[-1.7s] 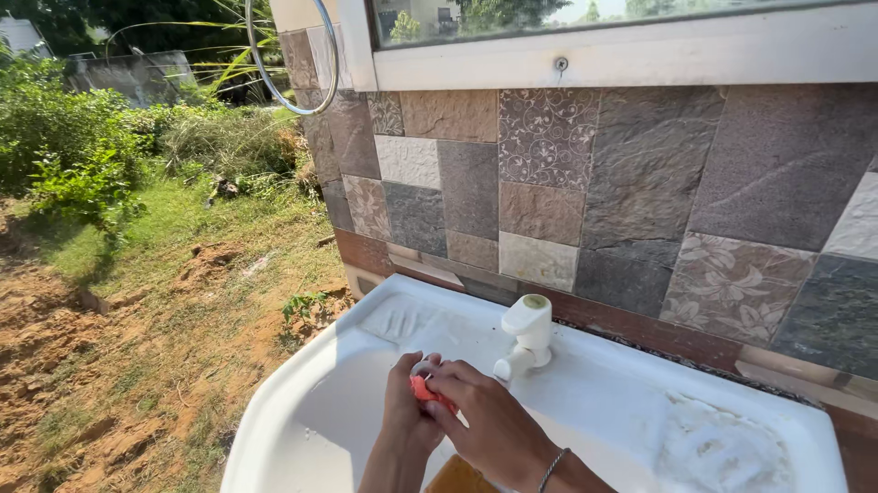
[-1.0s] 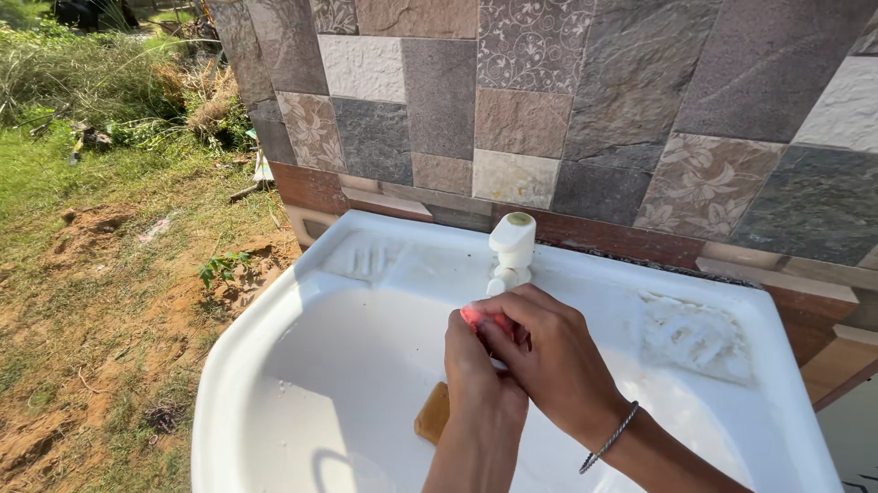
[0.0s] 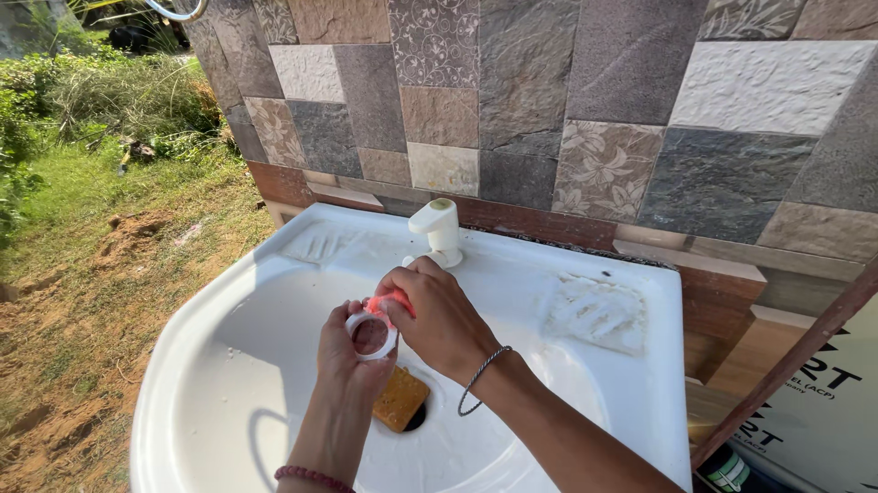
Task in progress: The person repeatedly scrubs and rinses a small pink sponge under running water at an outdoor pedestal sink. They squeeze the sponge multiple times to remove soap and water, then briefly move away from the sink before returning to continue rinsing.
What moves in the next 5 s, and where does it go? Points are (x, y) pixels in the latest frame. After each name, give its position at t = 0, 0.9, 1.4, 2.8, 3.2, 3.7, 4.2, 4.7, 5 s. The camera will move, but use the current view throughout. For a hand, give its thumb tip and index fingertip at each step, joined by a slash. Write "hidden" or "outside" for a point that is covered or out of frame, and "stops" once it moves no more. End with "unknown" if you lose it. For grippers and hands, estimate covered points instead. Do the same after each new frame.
small pink scrubbing sponge: (390, 304) (387, 309) (397, 288) (389, 305) (390, 304) (386, 297) (395, 291) (394, 285) (393, 278)
white plastic ring: (370, 336) (377, 321) (389, 306) hidden (367, 300) (354, 299) (367, 300) (368, 295) (380, 301)
left hand: (345, 307)/(350, 312) (357, 293)/(364, 294) (364, 288)/(386, 281) (367, 276)/(372, 269) (348, 255)/(360, 262) (332, 261)/(350, 269) (353, 253)/(368, 266) (353, 242)/(369, 257) (373, 254)/(384, 262)
right hand: (381, 306)/(383, 300) (379, 304)/(379, 294) (388, 282)/(387, 274) (377, 310)/(373, 293) (377, 306)/(379, 294) (373, 301)/(375, 289) (381, 298)/(383, 288) (379, 292)/(396, 285) (392, 290)/(393, 266)

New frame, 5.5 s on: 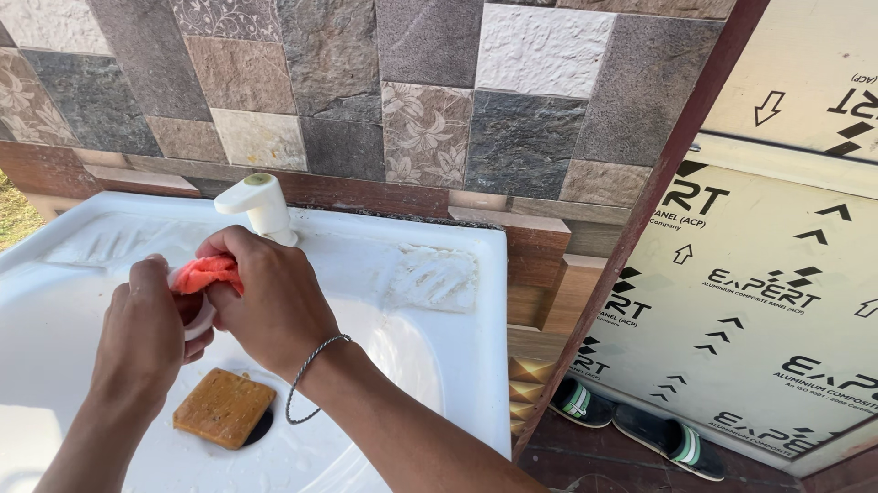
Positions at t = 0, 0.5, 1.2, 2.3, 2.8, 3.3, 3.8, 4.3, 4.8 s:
small pink scrubbing sponge: (210, 274) (216, 269) (207, 310) (282, 291) outside outside hidden outside outside
white plastic ring: (192, 304) (197, 299) hidden (250, 299) outside outside outside outside outside
left hand: (156, 271)/(189, 313) (151, 259)/(196, 310) (181, 279)/(228, 301) (194, 248)/(250, 280) outside outside unknown
right hand: (211, 280)/(208, 256) (214, 278)/(219, 254) (211, 301)/(188, 278) (286, 308)/(276, 283) outside outside unknown

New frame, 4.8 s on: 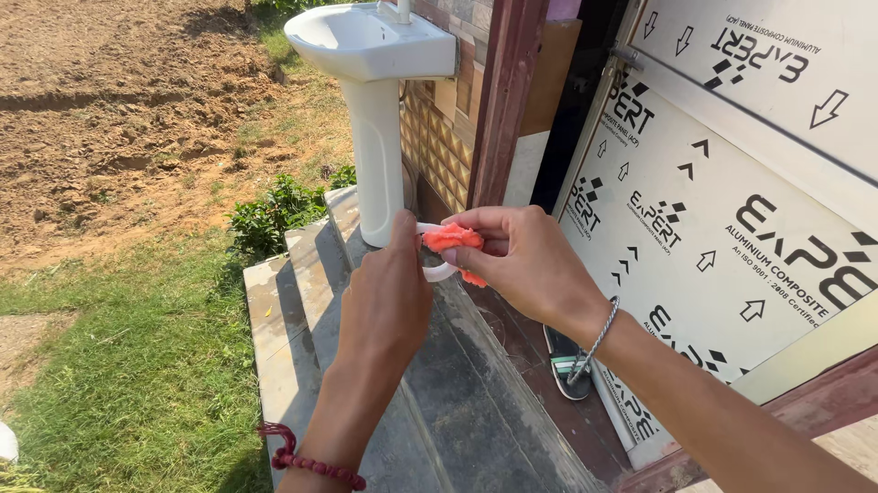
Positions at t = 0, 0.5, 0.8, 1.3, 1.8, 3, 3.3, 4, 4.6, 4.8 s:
small pink scrubbing sponge: (454, 241) (473, 234) (498, 233) (485, 240) (481, 246) (492, 239) (506, 242) (539, 280) stops
white plastic ring: (435, 252) (456, 247) (479, 246) (472, 261) (467, 266) (473, 253) (482, 249) (518, 285) stops
left hand: (414, 260)/(408, 245) (432, 259)/(429, 234) (462, 246)/(455, 238) (445, 265)/(448, 240) (440, 273)/(441, 243) (449, 263)/(447, 242) (468, 242)/(467, 235) (496, 297)/(496, 266) stops
right hand: (450, 256)/(446, 231) (470, 244)/(466, 220) (496, 248)/(497, 219) (483, 254)/(482, 218) (477, 257)/(475, 225) (488, 251)/(491, 218) (502, 254)/(507, 218) (532, 293)/(533, 255) (526, 291)/(530, 252) (525, 290)/(528, 248)

